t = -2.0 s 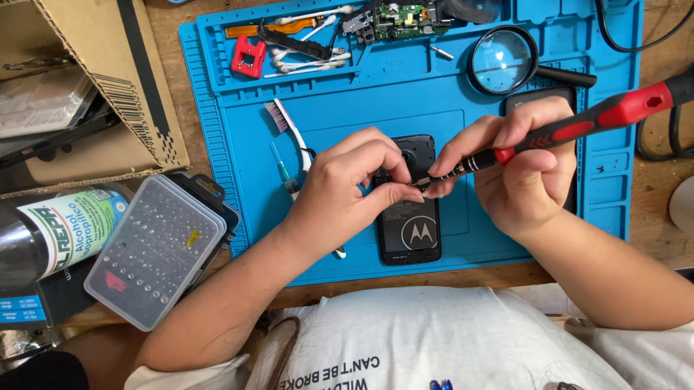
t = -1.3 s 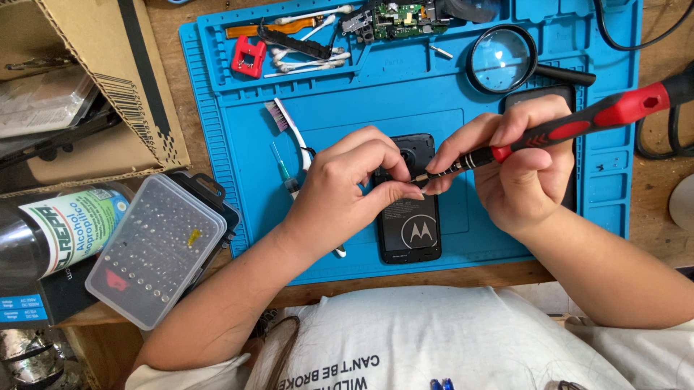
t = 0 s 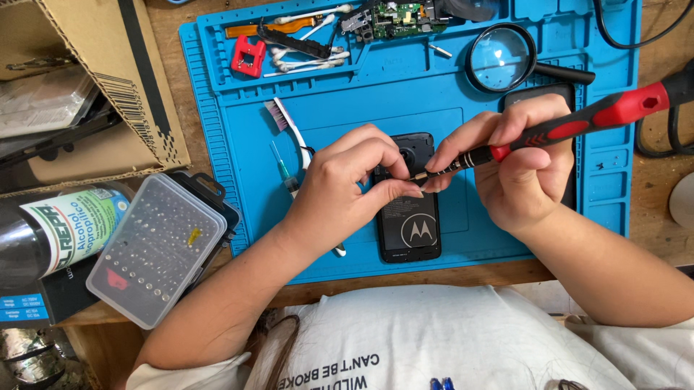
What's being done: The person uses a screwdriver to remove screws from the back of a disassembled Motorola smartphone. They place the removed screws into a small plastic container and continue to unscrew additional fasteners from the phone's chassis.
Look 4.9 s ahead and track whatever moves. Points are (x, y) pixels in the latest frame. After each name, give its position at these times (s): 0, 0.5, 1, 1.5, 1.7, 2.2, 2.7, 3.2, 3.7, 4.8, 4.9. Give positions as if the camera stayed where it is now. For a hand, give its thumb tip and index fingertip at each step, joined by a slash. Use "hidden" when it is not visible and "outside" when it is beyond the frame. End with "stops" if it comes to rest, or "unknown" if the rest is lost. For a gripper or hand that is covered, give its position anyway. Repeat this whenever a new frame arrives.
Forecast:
red and black precision screwdriver: (562, 128) (563, 127) (565, 104) (525, 164) (522, 151) (486, 128) (483, 115) (501, 163) (496, 172) (500, 177) (499, 179)
left hand: (421, 188)/(401, 181) (421, 196)/(402, 177) (394, 168)/(379, 157) (383, 178)/(369, 157) (382, 177)/(368, 158) (383, 178)/(367, 157) (383, 178)/(367, 157) (380, 178)/(366, 159) stops
right hand: (540, 160)/(505, 134) (542, 158)/(507, 132) (537, 122)/(518, 109) (453, 167)/(462, 161) (454, 162)/(461, 151) (436, 148)/(442, 134) (444, 143)/(443, 121) (435, 174)/(450, 160) (432, 180)/(445, 167) stops

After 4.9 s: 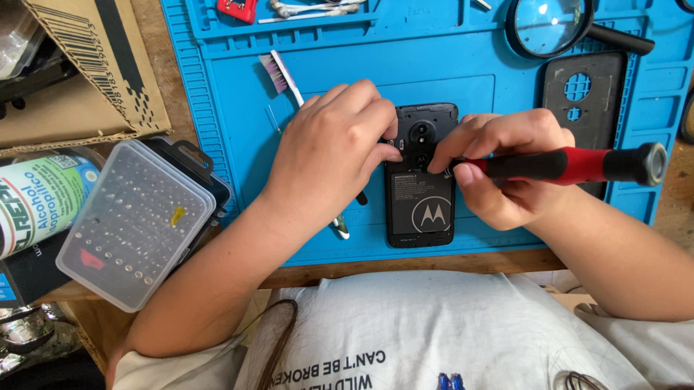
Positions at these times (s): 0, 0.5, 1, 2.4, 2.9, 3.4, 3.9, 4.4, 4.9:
red and black precision screwdriver: (549, 166) (547, 194) (534, 227) (534, 203) (539, 196) (534, 191) (533, 188) stops
left hand: (395, 154)/(382, 137) (397, 153)/(381, 138) (397, 157)/(379, 137) (394, 154)/(381, 140) (393, 155)/(382, 141) (394, 155)/(381, 141) (393, 155)/(382, 141) (393, 157)/(382, 141) (399, 164)/(386, 151)
right hand: (464, 166)/(482, 150) (459, 182)/(470, 184) (456, 210)/(464, 202) (449, 182)/(458, 187) (452, 180)/(465, 183) (445, 176)/(459, 184) (443, 175)/(461, 177) (443, 175)/(460, 184) (442, 175)/(457, 183)

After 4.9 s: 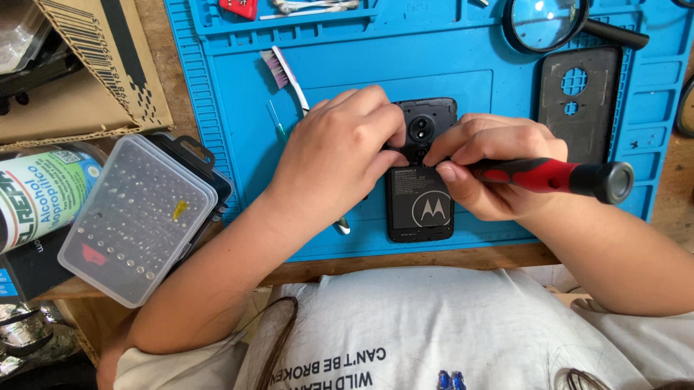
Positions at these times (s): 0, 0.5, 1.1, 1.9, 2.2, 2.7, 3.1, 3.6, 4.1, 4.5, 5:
red and black precision screwdriver: (531, 174) (533, 167) (536, 166) (540, 168) (542, 164) (531, 173) (482, 176) (466, 211) (487, 209) (480, 213) (475, 201)
left hand: (399, 158)/(386, 144) (394, 160)/(387, 152) (377, 205)/(410, 172) (373, 200)/(399, 176) (372, 202)/(402, 174) (374, 204)/(405, 170) (455, 195)/(472, 163) (521, 235)/(537, 226) (528, 241)/(552, 232) (526, 236)/(541, 242) (515, 233)/(533, 225)
right hand: (442, 166)/(457, 174) (443, 160)/(461, 172) (445, 160)/(464, 169) (445, 162)/(464, 171) (446, 161)/(460, 174) (443, 163)/(465, 161) (434, 186)/(439, 170) (451, 186)/(459, 174) (454, 175)/(454, 175) (457, 181)/(452, 186) (462, 173)/(456, 169)

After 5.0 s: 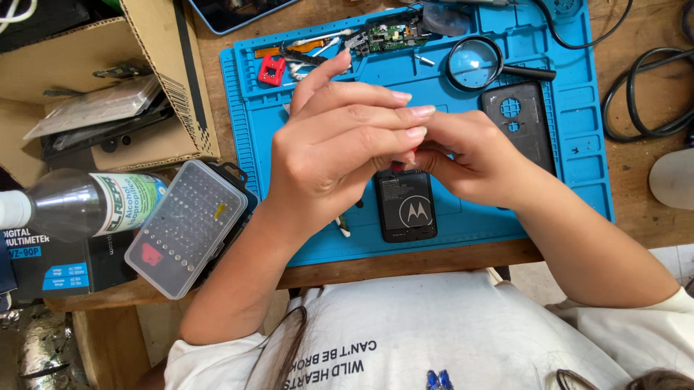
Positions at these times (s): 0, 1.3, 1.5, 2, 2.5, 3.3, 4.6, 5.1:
red and black precision screwdriver: (406, 155) (570, 48) (530, 69) (578, 13) (408, 49) (410, 71) (492, 37) (480, 40)
left hand: (405, 143)/(417, 141) (387, 134)/(388, 137) (400, 132)/(400, 126) (385, 83)/(385, 90) (386, 96)/(384, 92) (370, 90)/(377, 97) (361, 87)/(377, 88) (364, 92)/(383, 86)
right hand: (409, 154)/(404, 151) (563, 65)/(577, 23) (523, 92)/(536, 54) (546, 36)/(581, 8) (431, 63)/(427, 42) (394, 94)/(401, 76) (511, 31)/(506, 22) (499, 36)/(496, 25)

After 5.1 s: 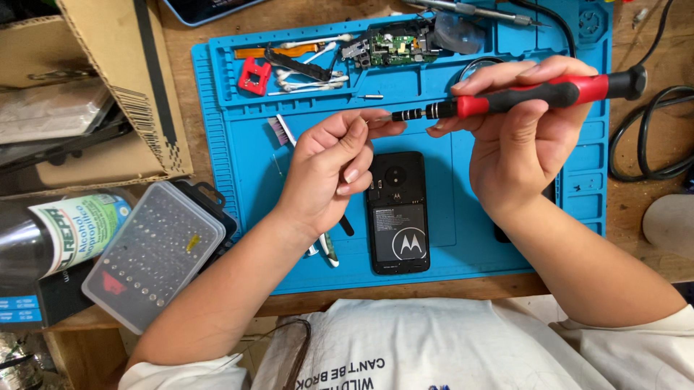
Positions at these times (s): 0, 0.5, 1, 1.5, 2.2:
red and black precision screwdriver: (513, 99) (510, 107) (514, 125) (510, 132) (510, 120)
left hand: (365, 126)/(388, 119) (365, 123)/(386, 124) (362, 131)/(378, 144) (363, 130)/(378, 139) (359, 124)/(383, 115)
right hand: (539, 104)/(533, 81) (521, 119)/(525, 92) (526, 140)/(529, 110) (511, 151)/(521, 120) (495, 128)/(523, 103)

